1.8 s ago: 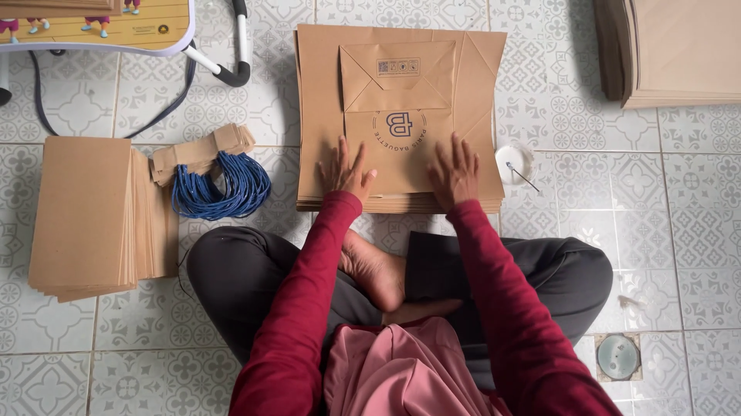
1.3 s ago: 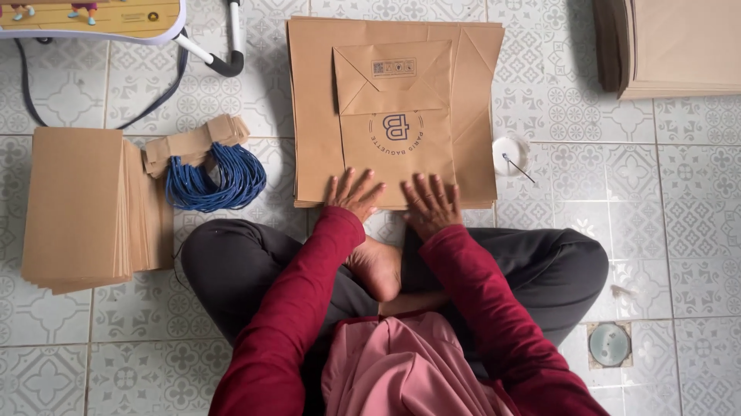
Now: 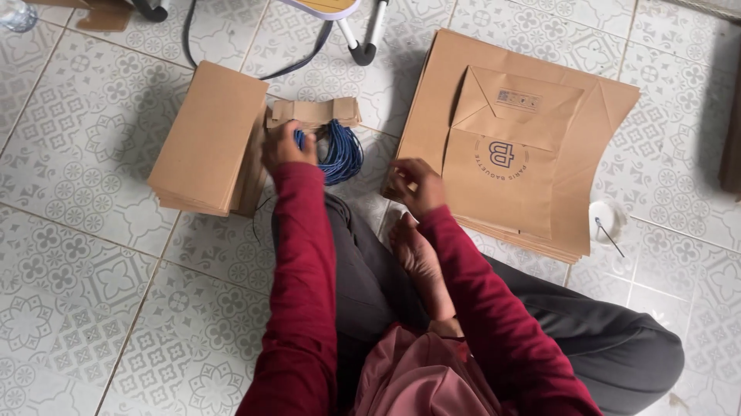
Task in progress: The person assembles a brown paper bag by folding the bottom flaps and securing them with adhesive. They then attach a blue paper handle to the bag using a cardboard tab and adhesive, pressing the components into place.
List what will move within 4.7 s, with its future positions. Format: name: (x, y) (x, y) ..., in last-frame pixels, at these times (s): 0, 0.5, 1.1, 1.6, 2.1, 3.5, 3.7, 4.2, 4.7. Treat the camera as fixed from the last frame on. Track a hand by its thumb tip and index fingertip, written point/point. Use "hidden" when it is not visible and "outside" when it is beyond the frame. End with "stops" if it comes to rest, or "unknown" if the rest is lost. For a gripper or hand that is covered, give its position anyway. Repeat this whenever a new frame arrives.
blue cord handle with cardboard tab: hidden hidden (365, 115) (480, 186) (492, 197) (515, 219) stops
blue cord handle with cardboard tab: hidden hidden (365, 115) (478, 186) (489, 198) (507, 199) stops
thin glue applicator stick: (610, 238) (610, 238) (610, 238) (610, 238) (610, 238) (597, 237) (612, 231) (546, 214) (535, 216)
left hand: (312, 136)/(300, 123) (300, 139)/(293, 137) (343, 147)/(335, 140) (449, 210)/(446, 199) (455, 202)/(457, 196) (490, 230)/(494, 219) (489, 232)/(493, 220) (492, 230)/(494, 224) (491, 230)/(490, 226)
right hand: (391, 177)/(390, 163) (346, 145)/(348, 136) (394, 163)/(397, 152) (495, 224)/(497, 218) (612, 247)/(620, 240) (603, 248)/(600, 249) (619, 245)/(613, 245) (551, 223)/(553, 218) (541, 224)/(541, 221)

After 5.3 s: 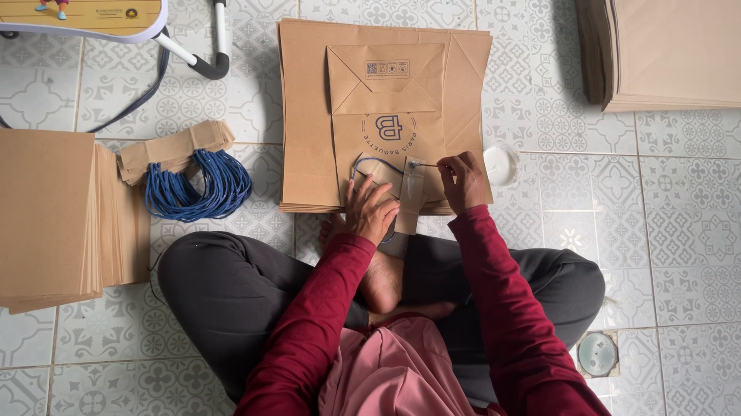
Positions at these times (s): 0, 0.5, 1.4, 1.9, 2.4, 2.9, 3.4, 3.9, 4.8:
thin glue applicator stick: (430, 165) (424, 195) (426, 186) (424, 178) (436, 170) (429, 196) (431, 174) (429, 205) (430, 190)
right hand: (440, 167)/(439, 166) (438, 196)/(437, 195) (437, 185)/(435, 184) (435, 177)/(432, 178) (448, 172)/(446, 170) (442, 198)/(441, 195) (448, 175)/(445, 172) (443, 203)/(442, 203) (441, 189)/(442, 186)

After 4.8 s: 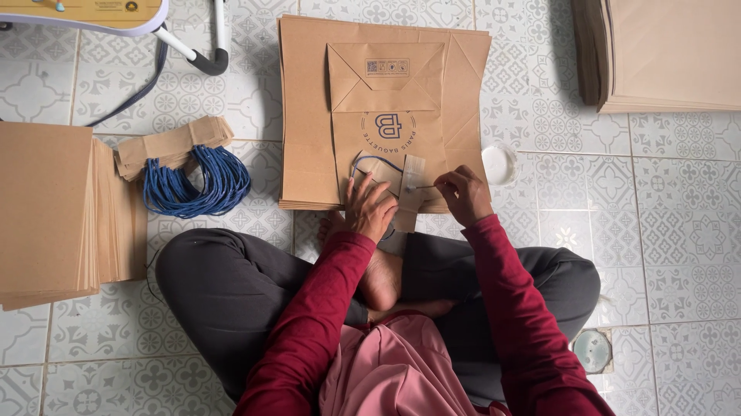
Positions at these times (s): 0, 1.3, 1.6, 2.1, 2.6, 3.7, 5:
thin glue applicator stick: (427, 187) (419, 200) (422, 211) (417, 223) (419, 208) (429, 192) (427, 224)
right hand: (438, 187)/(438, 184) (433, 201)/(432, 201) (434, 212)/(432, 211) (429, 223)/(427, 223) (430, 207)/(428, 208) (441, 191)/(440, 193) (438, 224)/(436, 226)

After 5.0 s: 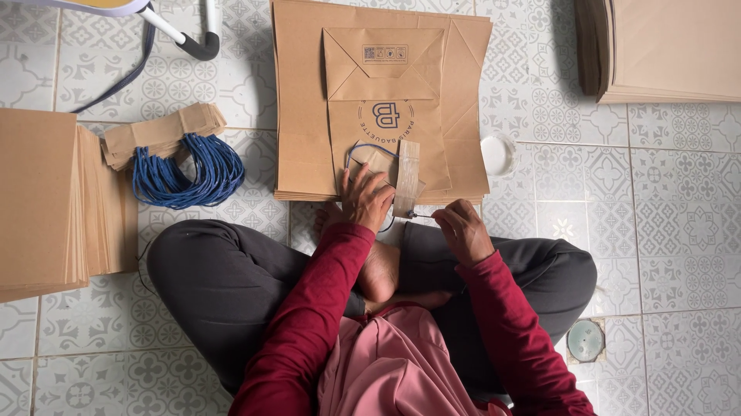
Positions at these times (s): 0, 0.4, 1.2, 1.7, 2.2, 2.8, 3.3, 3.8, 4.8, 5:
blue cord handle with cardboard tab: (406, 179) (406, 179) (406, 179) (406, 179) (406, 179) (421, 173) (465, 160) (502, 158) (379, 212) (390, 204)
blue cord handle with cardboard tab: (387, 170) (387, 170) (387, 170) (387, 170) (387, 170) (387, 170) (384, 168) (389, 142) stops
thin glue applicator stick: (426, 216) (428, 170) (418, 162) (419, 208) (427, 150) (514, 170) (512, 176) stops
left hand: (395, 192)/(391, 194) (393, 191)/(391, 194) (392, 192)/(389, 193) (394, 192)/(391, 192) (393, 192)/(390, 193) (402, 191)/(404, 192) (388, 215)/(383, 191) (356, 181)/(348, 181) (370, 171)/(370, 171) (371, 171)/(370, 173)
right hand: (437, 217)/(435, 218) (438, 168)/(436, 169) (428, 164)/(425, 162) (431, 209)/(429, 209) (435, 154)/(434, 151) (517, 166)/(524, 154) (477, 182)/(474, 168) (504, 199)/(509, 189) (416, 224)/(418, 221) (427, 217)/(429, 212)

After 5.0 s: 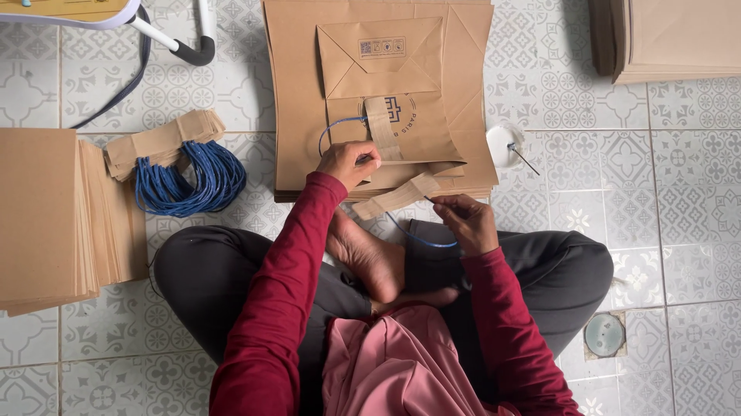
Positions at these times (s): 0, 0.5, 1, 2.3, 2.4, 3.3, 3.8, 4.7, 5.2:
blue cord handle with cardboard tab: (396, 196) (411, 182) (404, 178) (400, 190) stops
left hand: (374, 164)/(373, 166) (375, 165)/(373, 169) (376, 168)/(374, 171) (373, 187)/(374, 181) (372, 184)/(376, 183) (374, 196)/(384, 185) (373, 196)/(384, 189) (368, 195)/(382, 191) (366, 194)/(382, 191)
right hand: (434, 209)/(436, 203) (449, 196)/(449, 189) (435, 194)/(436, 187) (423, 201)/(426, 195) (423, 200)/(426, 196) stops

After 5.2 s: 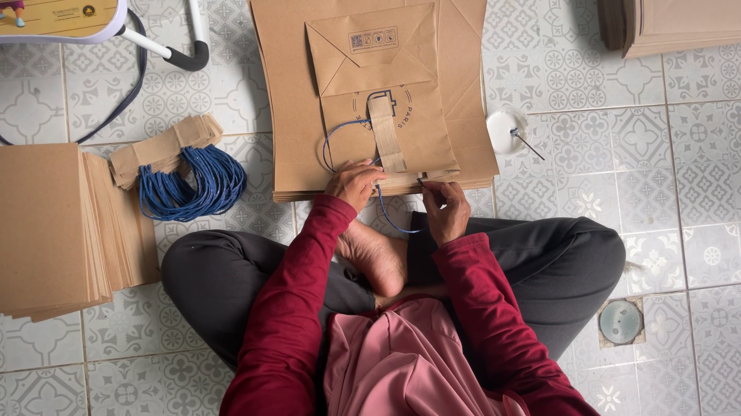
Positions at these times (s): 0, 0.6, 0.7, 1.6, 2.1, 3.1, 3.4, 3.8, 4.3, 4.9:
left hand: (368, 181)/(383, 178) (370, 181)/(383, 182) (371, 182)/(382, 182) (374, 187)/(380, 181) (375, 187)/(380, 179) (374, 189)/(377, 183) (374, 191)/(371, 188) (372, 201)/(372, 192) (387, 193)/(385, 174) (363, 163)/(368, 159)
right hand: (423, 191)/(424, 187) (424, 193)/(424, 188) (424, 193)/(424, 188) (411, 195)/(410, 173) (416, 193)/(406, 174) (427, 185)/(419, 174) (416, 193)/(409, 181) (402, 195)/(401, 167) (424, 183)/(421, 164) (527, 149)/(528, 144)

